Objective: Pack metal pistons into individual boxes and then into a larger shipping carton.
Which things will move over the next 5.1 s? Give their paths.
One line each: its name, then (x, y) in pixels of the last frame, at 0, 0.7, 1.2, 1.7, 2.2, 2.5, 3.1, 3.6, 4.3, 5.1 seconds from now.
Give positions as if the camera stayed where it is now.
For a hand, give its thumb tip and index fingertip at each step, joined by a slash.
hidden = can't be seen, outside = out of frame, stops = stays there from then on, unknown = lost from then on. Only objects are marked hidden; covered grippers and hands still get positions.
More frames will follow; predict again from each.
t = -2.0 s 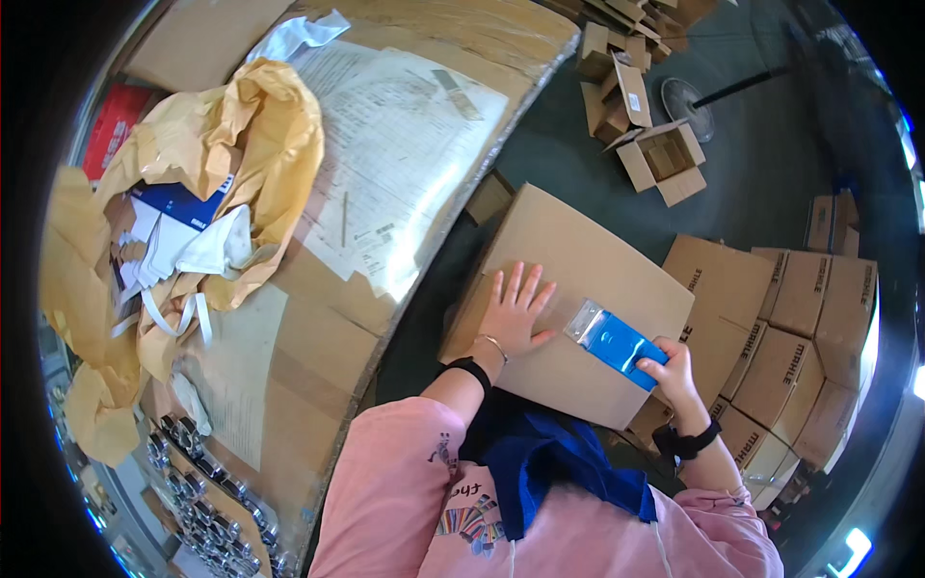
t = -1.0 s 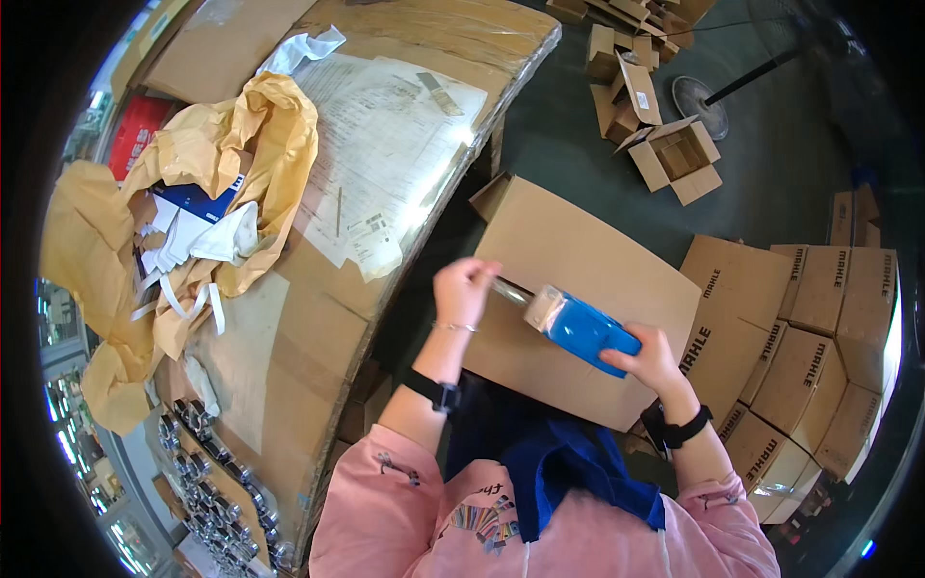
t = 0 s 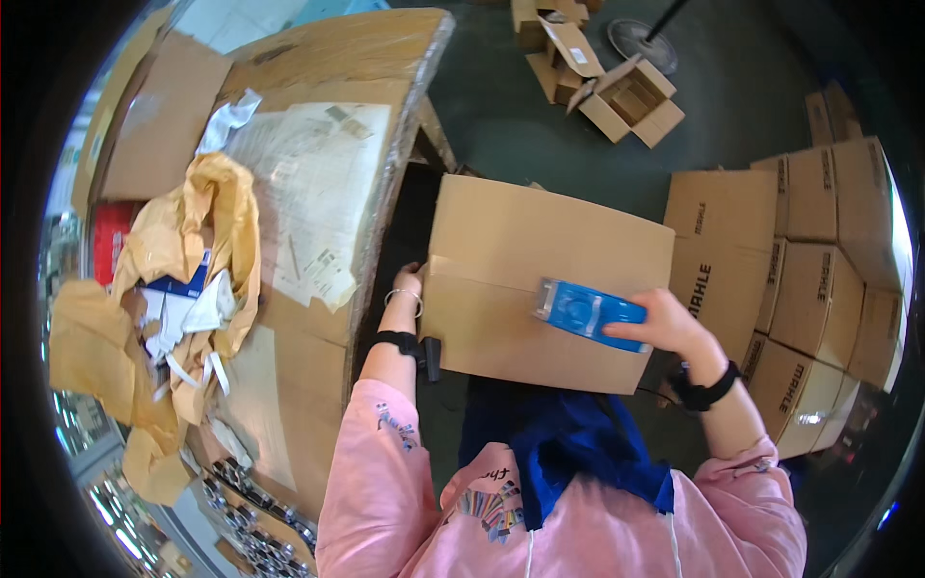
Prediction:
blue tape dispenser: (590, 314) (653, 318) (661, 316) (658, 385) (708, 368) (592, 194) (299, 152) stops
closed MAHLE shipping carton: (546, 285) (584, 276) (627, 276) (639, 294) (561, 278) (525, 293) (546, 270) (540, 288) (561, 294) (540, 312)
left hand: (409, 265)/(400, 266) (566, 251)/(546, 214) (547, 248)/(528, 212) (608, 339)/(605, 324) (443, 278)/(415, 246) (440, 277)/(424, 262) (465, 229)/(471, 224) (432, 215)/(446, 223) (445, 326)/(456, 335) unknown
right hand: (599, 340)/(611, 327) (662, 335)/(672, 329) (657, 340)/(669, 337) (634, 397)/(643, 402) (695, 385)/(704, 398) (602, 284)/(619, 253) (430, 261)/(434, 212) (631, 383)/(604, 372) (663, 373)/(654, 366) (645, 382)/(634, 377)

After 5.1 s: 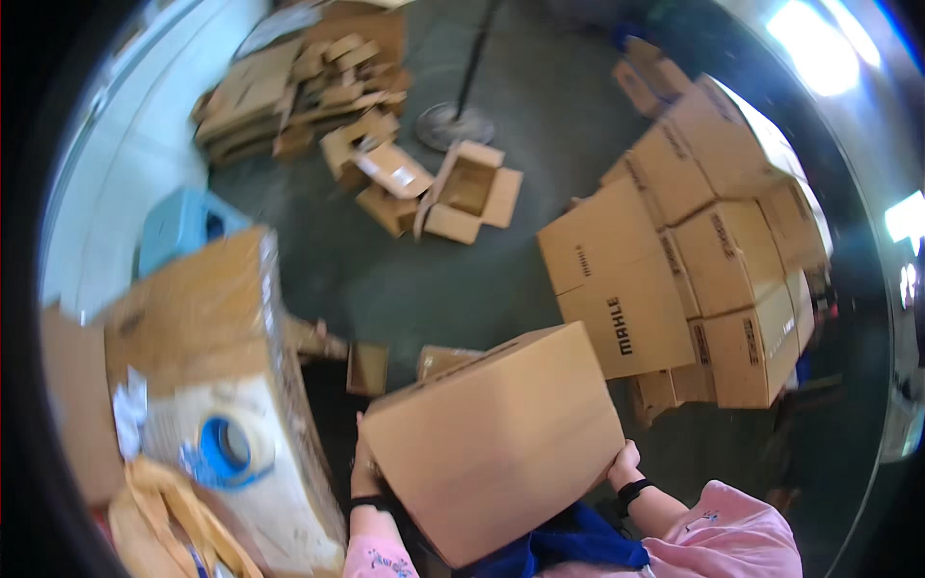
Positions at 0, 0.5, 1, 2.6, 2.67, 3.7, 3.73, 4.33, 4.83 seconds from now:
closed MAHLE shipping carton: (494, 441) (486, 425) (544, 383) (750, 225) (750, 225) (750, 225) (750, 225) (750, 225) hidden
empty foldable MAHLE carton: (619, 277) (619, 277) (619, 277) (618, 283) (611, 285) (566, 333) (563, 319) (581, 236) (509, 426)
right hand: (621, 437)/(608, 438) (597, 442)/(584, 441) (652, 405)/(641, 403) (684, 338)/(693, 317) (668, 342)/(677, 323) (638, 401)/(633, 391) (644, 392)/(639, 384) (775, 347)/(775, 328) (781, 367)/(773, 365)

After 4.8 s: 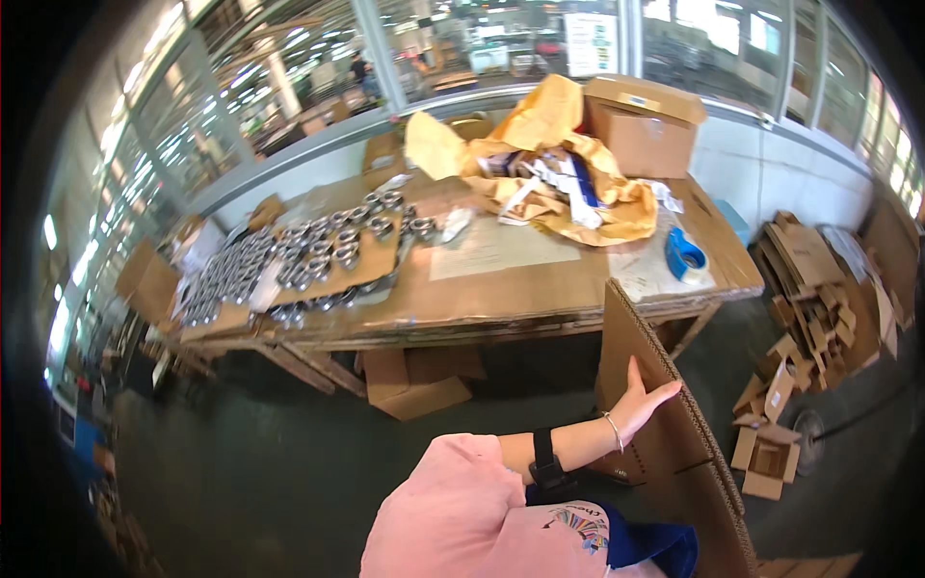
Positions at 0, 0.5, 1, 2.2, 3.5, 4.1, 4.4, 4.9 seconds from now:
empty foldable MAHLE carton: (676, 441) (636, 426) (663, 430) (424, 487) (430, 476) (454, 484) (448, 472) (468, 482)
left hand: (675, 377)/(632, 360) (597, 371)/(534, 358) (595, 406)/(542, 377) (368, 535)/(360, 506) (417, 520)/(399, 496) (471, 560)/(445, 542) (466, 528)/(427, 503) (470, 527)/(431, 504)
right hand: outside/(760, 575) (776, 483)/(774, 469) (784, 444)/(782, 435) (509, 463)/(514, 452) (434, 427)/(450, 426) (489, 490)/(476, 473) (469, 489)/(465, 487) (708, 248)/(723, 229)

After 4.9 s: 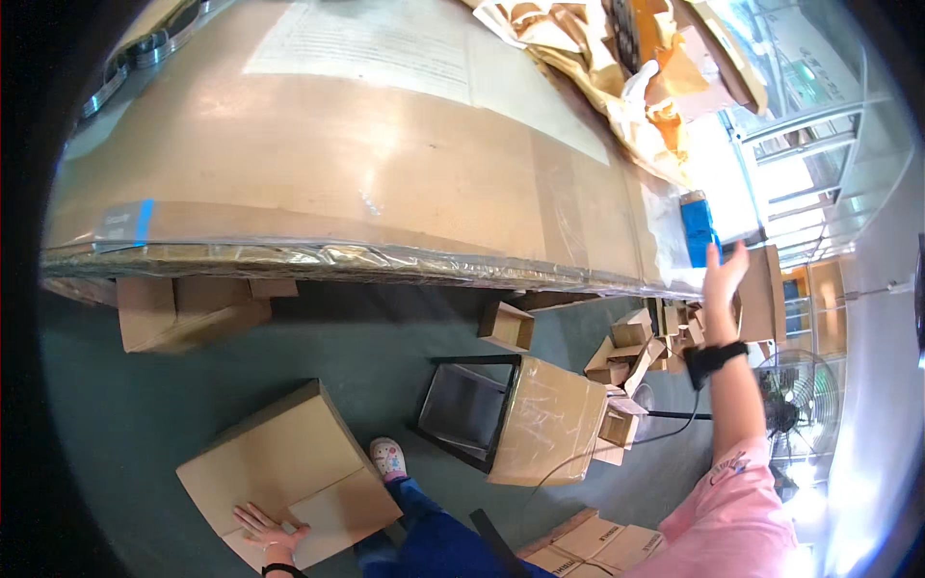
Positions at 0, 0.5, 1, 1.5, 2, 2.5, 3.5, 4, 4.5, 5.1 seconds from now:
blue tape dispenser: (699, 230) (708, 310) (327, 494) (334, 488) (307, 509) (277, 520) (368, 476) (432, 436) (395, 454) (272, 547)
empty foldable MAHLE carton: (289, 480) (283, 494) (275, 496) (259, 507) (259, 507) (289, 477) (283, 493) (281, 493) (278, 493) (290, 483)
left hand: (309, 535)/(245, 505) (314, 530)/(248, 503) (322, 522)/(259, 491) (291, 496)/(311, 489) (227, 529)/(228, 530) (229, 510)/(232, 512) (265, 476)/(232, 470) (301, 456)/(262, 447) (301, 460)/(263, 450) (208, 513)/(218, 513)
right hand: (711, 246)/(737, 239) (721, 334)/(734, 308) (342, 493)/(358, 483) (350, 487)/(358, 473) (330, 518)/(341, 494) (282, 528)/(303, 511) (391, 481)/(412, 461) (450, 447)/(471, 427) (397, 475)/(419, 471) (290, 572)/(290, 560)

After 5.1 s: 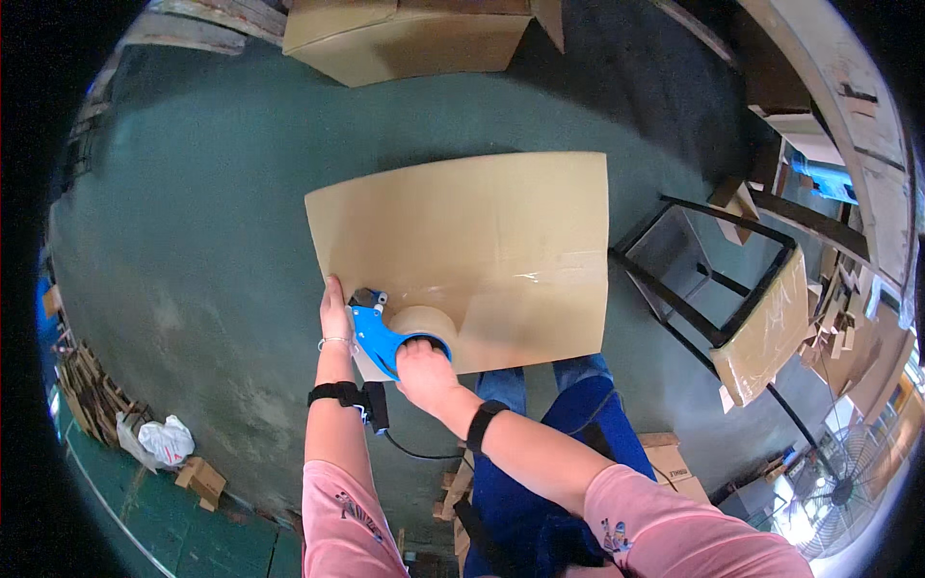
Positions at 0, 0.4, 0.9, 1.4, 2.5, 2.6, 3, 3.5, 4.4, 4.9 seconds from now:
blue tape dispenser: (396, 335) (672, 302) (749, 371) (769, 547) (779, 551) (813, 546) hidden hidden hidden hidden
empty foldable MAHLE carton: (462, 263) (465, 267) (522, 360) (849, 532) (834, 517) (849, 511) hidden hidden hidden hidden
left hand: (328, 275)/(340, 278) (334, 271)/(350, 279) (430, 522)/(327, 457) unknown
right hand: (405, 374)/(414, 358) (651, 301)/(651, 297) (734, 341)/(719, 324) (773, 495)/(774, 469) (757, 508)/(751, 493) (793, 501)/(790, 485) (878, 400)/(877, 388) unknown

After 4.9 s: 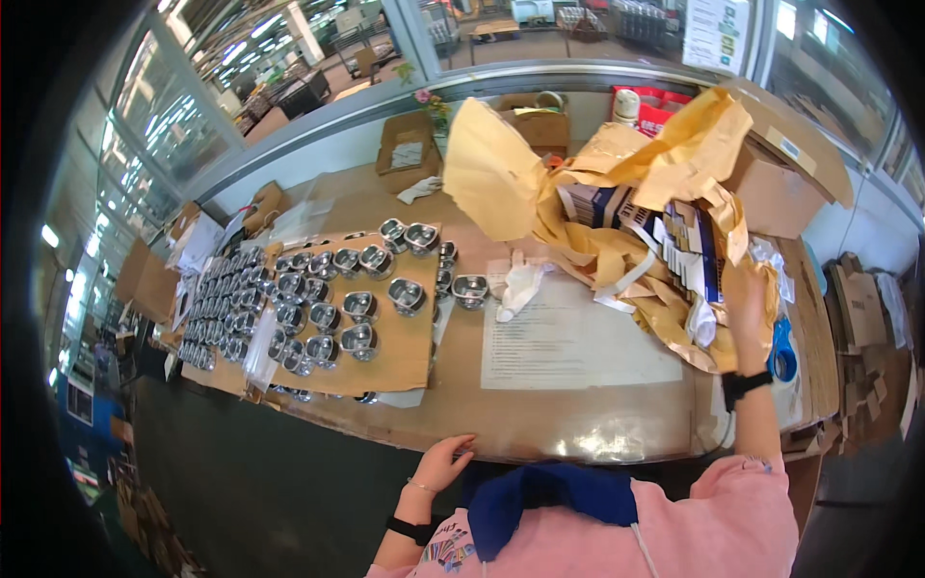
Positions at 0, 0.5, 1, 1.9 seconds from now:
left hand: (471, 455)/(473, 435) (522, 493)/(536, 461) outside outside/(682, 526)
right hand: (728, 285)/(741, 270) (598, 317)/(603, 301) (593, 276)/(601, 271) (704, 281)/(700, 284)

